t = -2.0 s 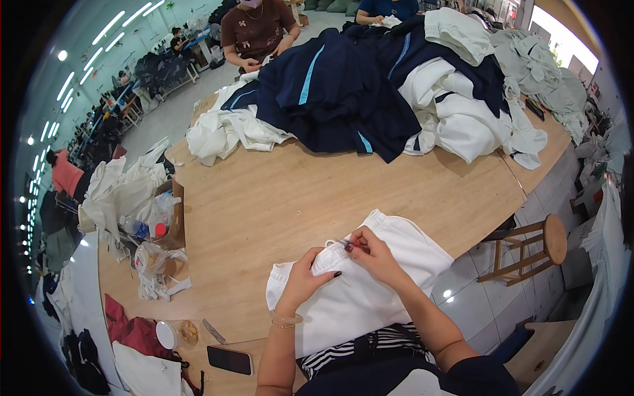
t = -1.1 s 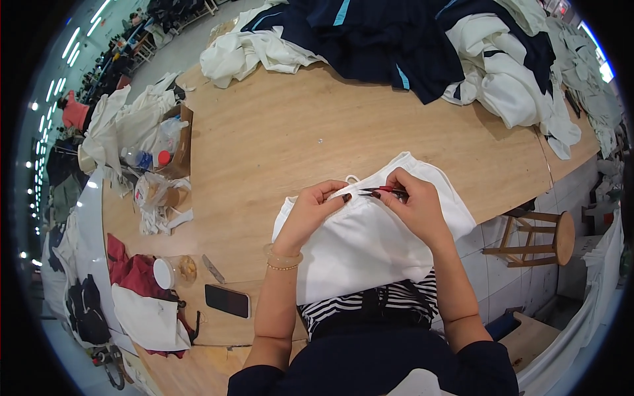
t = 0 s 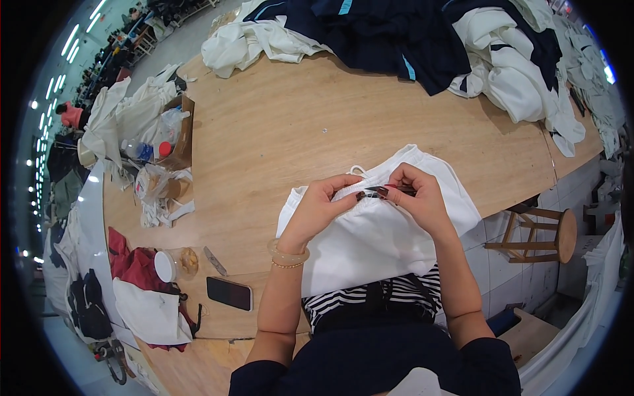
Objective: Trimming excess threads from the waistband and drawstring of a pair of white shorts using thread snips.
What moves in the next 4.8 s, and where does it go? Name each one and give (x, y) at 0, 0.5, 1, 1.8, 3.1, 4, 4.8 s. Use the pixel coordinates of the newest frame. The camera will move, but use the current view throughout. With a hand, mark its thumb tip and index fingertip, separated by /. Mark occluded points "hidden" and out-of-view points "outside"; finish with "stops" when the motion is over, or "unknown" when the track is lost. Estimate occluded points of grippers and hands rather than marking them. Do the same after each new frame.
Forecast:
red-handled thread snips: (390, 190) (414, 180) (394, 192) (390, 190) (399, 206) (366, 191) (367, 188)
left hand: (357, 198)/(365, 184) (362, 193)/(364, 190) (363, 191)/(366, 189) (364, 190)/(365, 190) (362, 208)/(367, 193) (351, 202)/(353, 192) (351, 199)/(357, 192)
right hand: (383, 190)/(393, 191) (412, 183)/(416, 180) (394, 200)/(398, 188) (391, 200)/(395, 185) (393, 204)/(407, 206) (360, 192)/(365, 188) (360, 197)/(366, 191)

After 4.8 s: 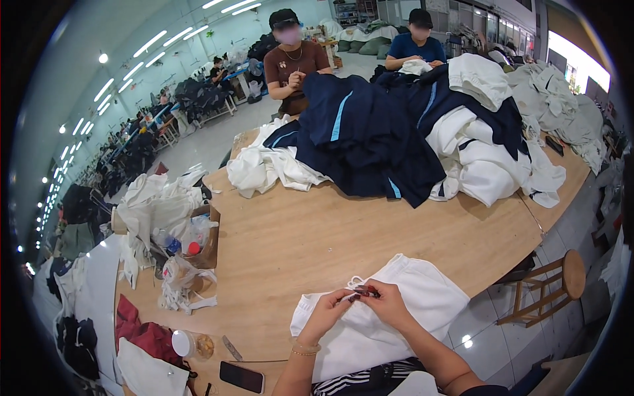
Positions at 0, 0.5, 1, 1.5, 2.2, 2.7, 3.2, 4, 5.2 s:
red-handled thread snips: (365, 291) (360, 293) (366, 286) (386, 271) (386, 292) (382, 293) (387, 288) (379, 295) (414, 258)
right hand: (359, 298)/(364, 293) (363, 292)/(364, 288) (365, 289)/(365, 280) (369, 273)/(373, 277) (381, 295)/(394, 295) (377, 297)/(393, 297) (380, 293)/(390, 294) (376, 298)/(390, 297) (397, 260)/(399, 264)

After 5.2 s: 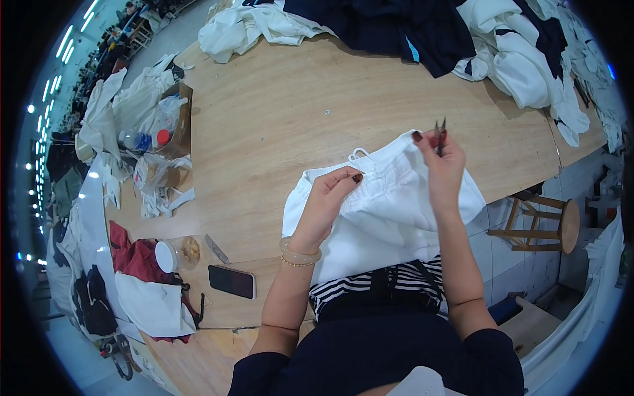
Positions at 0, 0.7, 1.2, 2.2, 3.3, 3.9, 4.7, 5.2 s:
red-handled thread snips: (440, 138) (402, 172) (401, 173) (406, 169) (443, 123) (375, 168) (414, 149) (403, 171)
left hand: (359, 181)/(366, 183) (363, 185)/(368, 180) (364, 187)/(368, 182) (374, 186)/(379, 181) (349, 166)/(364, 175) (361, 178)/(364, 175) (368, 184)/(369, 163) (360, 186)/(365, 163)
right hand: (418, 135)/(420, 142) (397, 176)/(411, 177) (394, 177)/(408, 179) (398, 178)/(406, 163) (419, 132)/(415, 131) (370, 182)/(376, 178) (404, 165)/(402, 172) (399, 182)/(405, 166)

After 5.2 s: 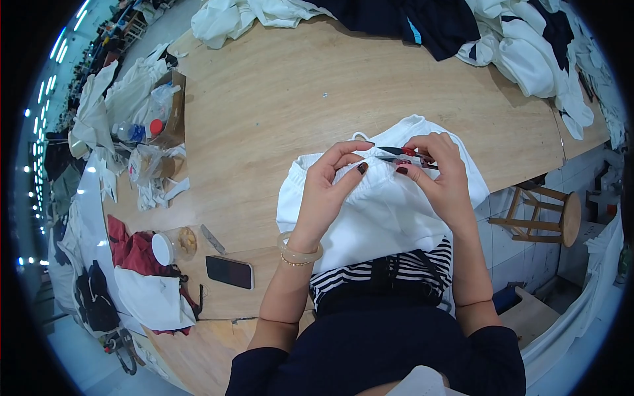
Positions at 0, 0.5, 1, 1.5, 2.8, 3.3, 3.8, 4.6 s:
red-handled thread snips: (406, 156) (405, 163) (419, 148) (403, 162) (395, 162) (434, 123) (451, 126) (405, 147)
left hand: (361, 172)/(366, 147) (360, 172)/(370, 149) (364, 176)/(370, 147) (361, 180)/(369, 140) (363, 175)/(364, 134) (364, 176)/(357, 128) (360, 178)/(357, 130) (358, 170)/(353, 133)
right hand: (402, 169)/(409, 151) (406, 175)/(412, 155) (419, 159)/(424, 139) (406, 175)/(410, 155) (392, 173)/(403, 153) (407, 142)/(417, 121) (423, 129)/(422, 129) (386, 154)/(383, 145)

